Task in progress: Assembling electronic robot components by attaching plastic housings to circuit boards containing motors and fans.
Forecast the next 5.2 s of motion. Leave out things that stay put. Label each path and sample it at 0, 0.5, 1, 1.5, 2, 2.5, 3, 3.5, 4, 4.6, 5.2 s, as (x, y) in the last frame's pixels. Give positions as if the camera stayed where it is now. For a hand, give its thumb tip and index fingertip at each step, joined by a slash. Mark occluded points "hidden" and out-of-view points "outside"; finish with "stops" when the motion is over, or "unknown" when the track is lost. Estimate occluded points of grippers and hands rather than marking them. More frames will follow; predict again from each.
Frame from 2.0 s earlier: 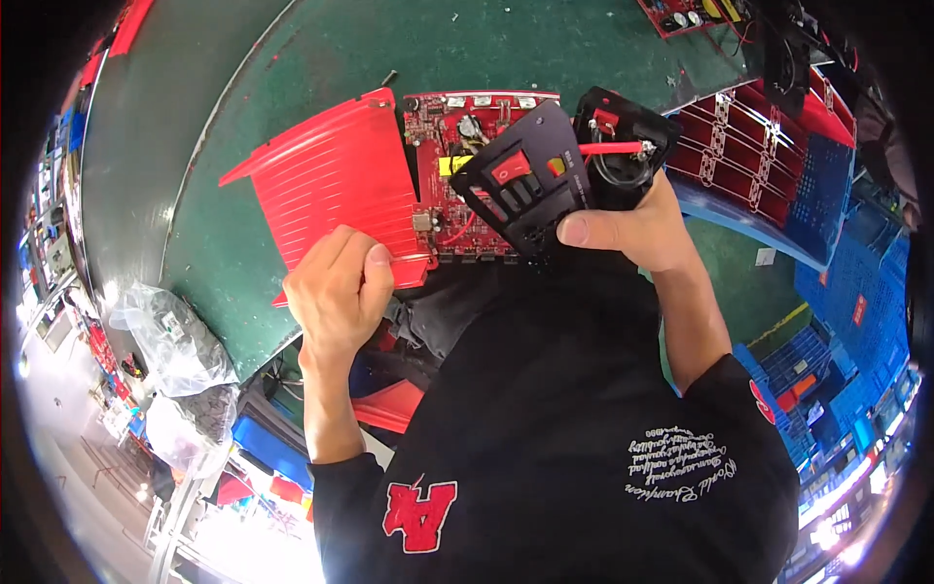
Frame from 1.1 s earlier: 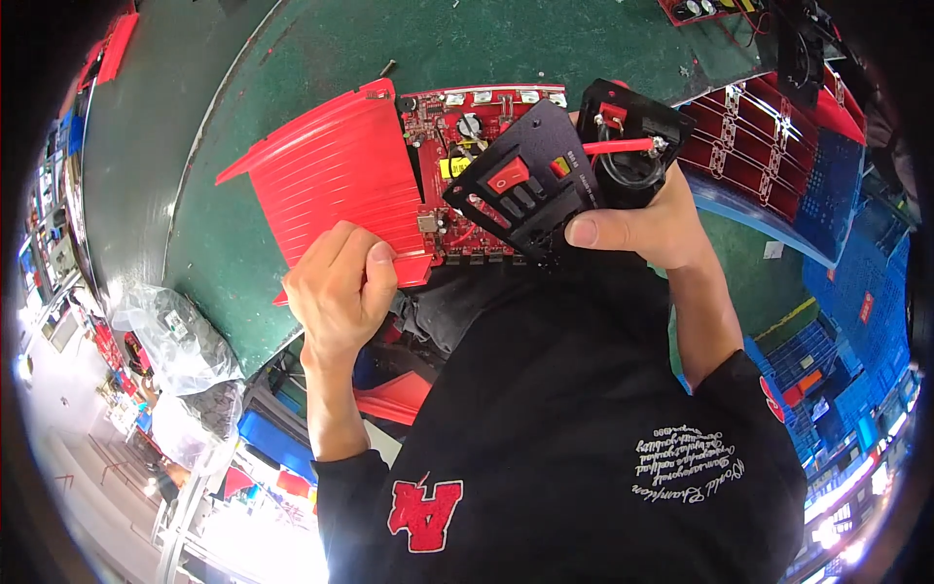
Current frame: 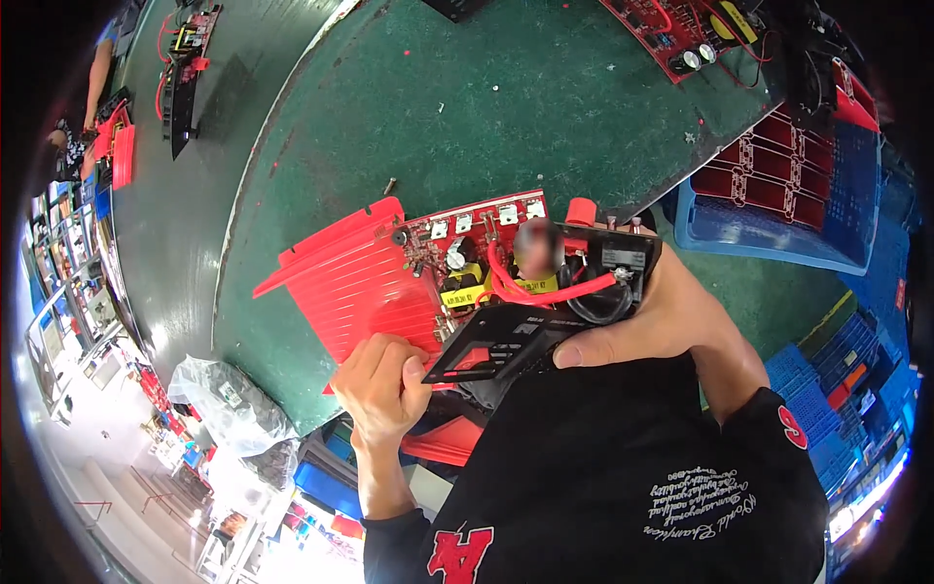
red ribbed housing: (359, 280) (360, 272) (342, 316) (317, 408) (299, 572) (134, 486) hidden (66, 175) stops
red circuit board with black panels: (489, 277) (436, 313) (320, 508) (292, 518) (299, 567) (113, 429) hidden hidden hidden hidden hidden
red circuit board with black panels: (187, 61) (187, 61) (187, 61) (187, 61) (187, 61) (187, 61) (131, 148) (134, 139) (96, 171) (134, 268) (316, 125)
red circuit board with black panels: hidden hidden hidden hidden hidden hidden hidden hidden hidden (405, 27) outside
left hand: (416, 356)/(418, 359) (387, 323)/(317, 312) (385, 300)/(308, 294) (319, 308)/(308, 290) (384, 367)/(368, 361) (304, 338)/(302, 331) (186, 211)/(231, 193) (189, 235)/(200, 226) (161, 253)/(166, 240) (155, 253)/(163, 211) (346, 214)/(377, 197)
right hand: (570, 372)/(538, 270) (501, 319)/(486, 223) (431, 286)/(423, 228) (390, 272)/(399, 212) (411, 298)/(417, 294) (269, 72)/(276, 82) outside unknown

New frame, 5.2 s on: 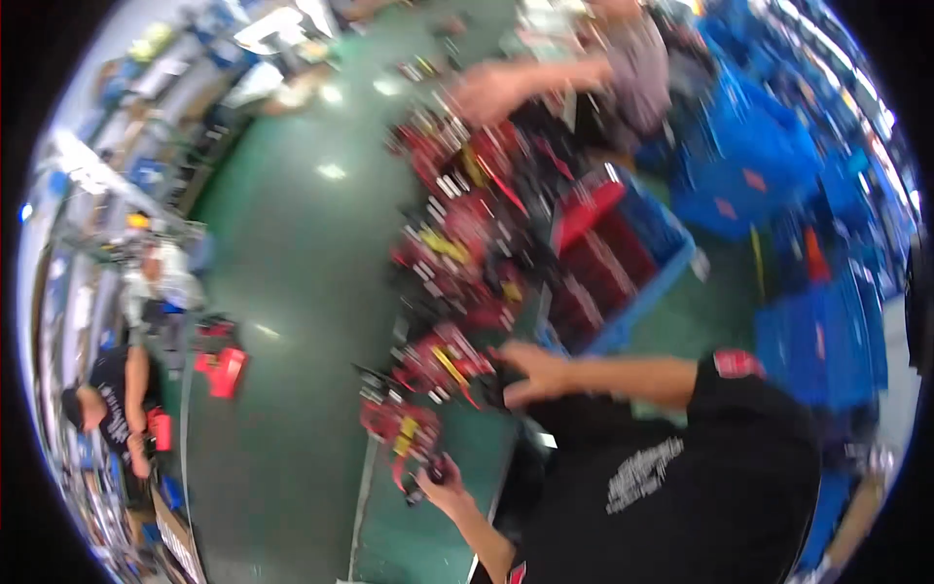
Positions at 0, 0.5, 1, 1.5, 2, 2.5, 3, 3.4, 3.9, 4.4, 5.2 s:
red ribbed housing: hidden hidden (574, 215) (569, 250) (603, 258) (606, 277) (606, 277) (623, 262) (483, 437) (453, 497) (503, 529)
blue crate of red housings: (610, 263) (610, 263) (610, 263) (610, 263) (599, 275) (598, 272) (590, 272) (601, 299) stops
left hand: (424, 468)/(434, 457) (472, 490)/(465, 490) (538, 533)/(534, 534) (537, 482)/(534, 479) (562, 349)/(536, 355) (556, 364)/(542, 366) (542, 351)/(521, 352) (565, 403)/(558, 405) (530, 481)/(504, 478) (468, 543)/(465, 537) (488, 557)/(463, 556)
right hand: (513, 400)/(501, 359) (595, 284)/(594, 256) (554, 209)/(549, 210) (592, 239)/(587, 251) (619, 268)/(631, 257) (672, 242)/(680, 233) (674, 241)/(680, 233) (637, 245)/(636, 243) (560, 457)/(555, 423) (505, 508)/(482, 490) (495, 508)/(473, 510)

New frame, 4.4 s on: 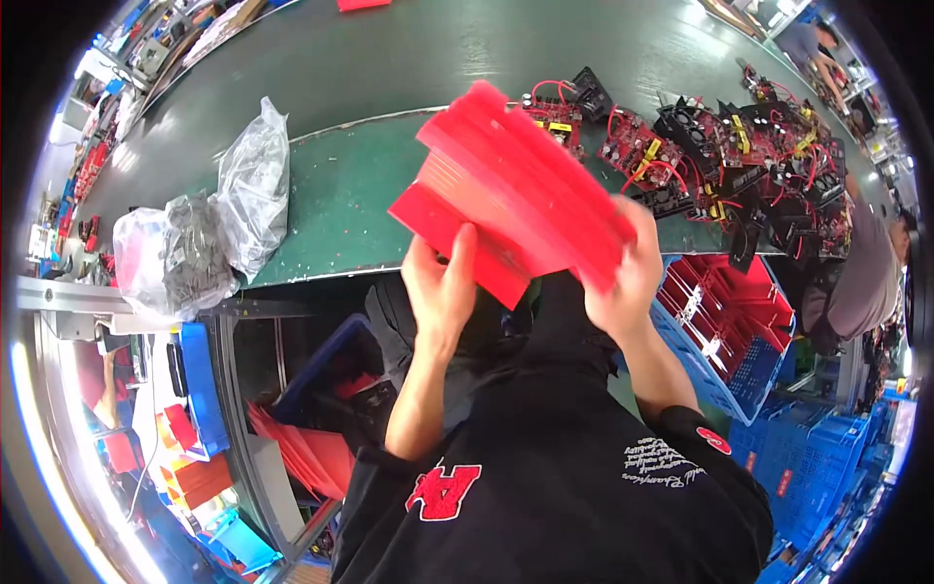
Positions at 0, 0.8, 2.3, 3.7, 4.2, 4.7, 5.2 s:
red circuit board with black panels: (552, 120) (552, 120) (534, 113) (505, 265) (538, 272) (490, 211) (490, 218)
red ribbed housing: (511, 197) (479, 278) (360, 198) (360, 198) (360, 198) (374, 198) (376, 201)
left hand: (462, 225)/(460, 224) (492, 233)/(481, 194) (508, 138)/(510, 102) (540, 290)/(484, 270) (458, 220)/(415, 197) (423, 249)/(397, 237) (425, 255)/(398, 243)
right hand: (571, 241)/(604, 194) (546, 238)/(524, 214) (614, 77)/(600, 53) (552, 322)/(564, 264) (609, 298)/(572, 270) (534, 233)/(525, 200) (527, 221)/(515, 200)

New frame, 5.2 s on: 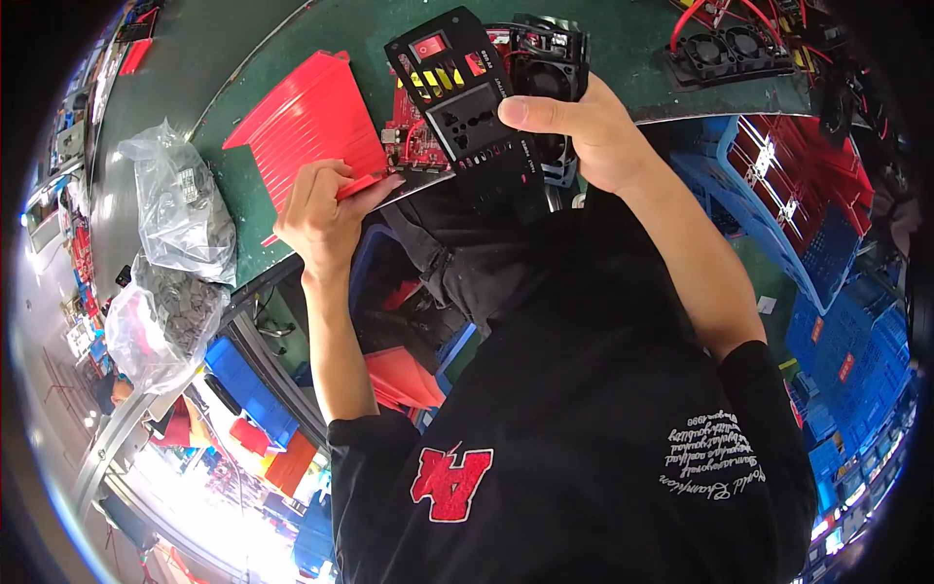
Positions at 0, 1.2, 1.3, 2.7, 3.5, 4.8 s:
red circuit board with black panels: (452, 109) (449, 161) stops
red ribbed housing: (309, 139) (327, 150) (325, 150) (317, 169) stops
left hand: (393, 178)/(348, 186) (396, 229)/(343, 217) (398, 230)/(344, 219) (368, 229)/(342, 230) (386, 226)/(345, 225) (373, 229)/(346, 226)
right hand: (508, 107)/(482, 72) (524, 210)/(500, 145) (521, 212)/(496, 145) (515, 231)/(494, 137) (516, 234)/(491, 150) (517, 240)/(492, 156)

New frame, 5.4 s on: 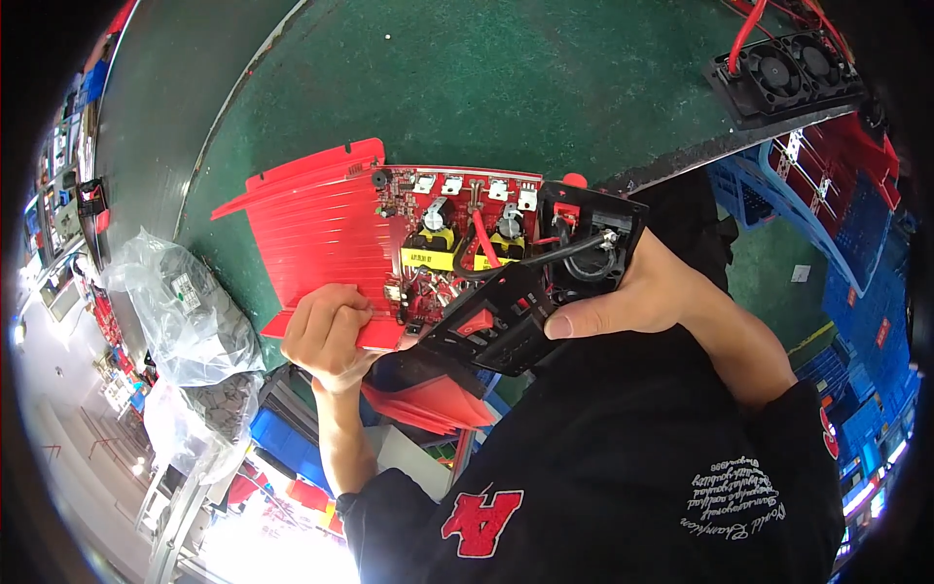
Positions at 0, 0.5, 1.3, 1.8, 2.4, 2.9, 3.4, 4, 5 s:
red circuit board with black panels: (460, 244) (457, 242) (460, 243) (417, 275) (349, 329) (247, 337) (312, 212) (214, 166) hidden
red ribbed housing: (318, 241) (318, 241) (317, 240) (316, 240) (293, 299) (255, 286) (308, 231) (217, 181) hidden
red circuit board with black panels: hidden hidden hidden hidden hidden hidden hidden outside (458, 135)
left hand: (391, 310)/(361, 316) (398, 312)/(364, 314) (388, 308)/(364, 315) (394, 308)/(363, 314) (335, 326)/(285, 293) (304, 257)/(256, 253) (323, 235)/(361, 215) (270, 177)/(299, 160) (189, 165)/(308, 23)
right hand: (560, 340)/(514, 221) (562, 344)/(519, 227) (566, 339)/(527, 236) unknown

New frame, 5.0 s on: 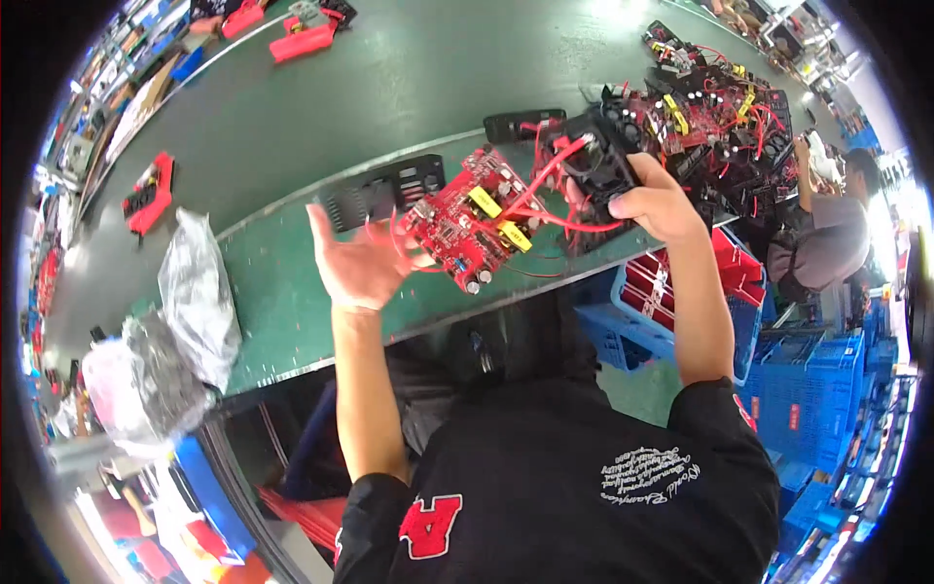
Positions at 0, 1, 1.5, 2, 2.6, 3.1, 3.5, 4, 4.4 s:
red circuit board with black panels: (474, 219) (494, 309) (664, 346) (726, 360) (725, 394) (689, 396) (617, 335) (575, 340) (593, 340)
red ribbed housing: hidden (709, 236) (709, 236) (709, 236) (722, 251) (612, 272) (399, 267) (388, 256) (392, 262)
left hand: (313, 203)/(411, 181) (475, 362)/(437, 301) (623, 373)/(616, 325) (714, 294)/(717, 280) (728, 241)/(730, 241) (587, 252)/(590, 233) (343, 281)/(346, 270) (338, 269)/(318, 268) (364, 216)/(357, 209)
right hand: (621, 206)/(575, 176) (465, 347)/(477, 296) (624, 392)/(634, 347) (711, 364)/(700, 368) (714, 410)/(702, 410) (693, 392)/(682, 399) (648, 317)/(626, 312) (631, 363)/(579, 314) (641, 370)/(597, 318)

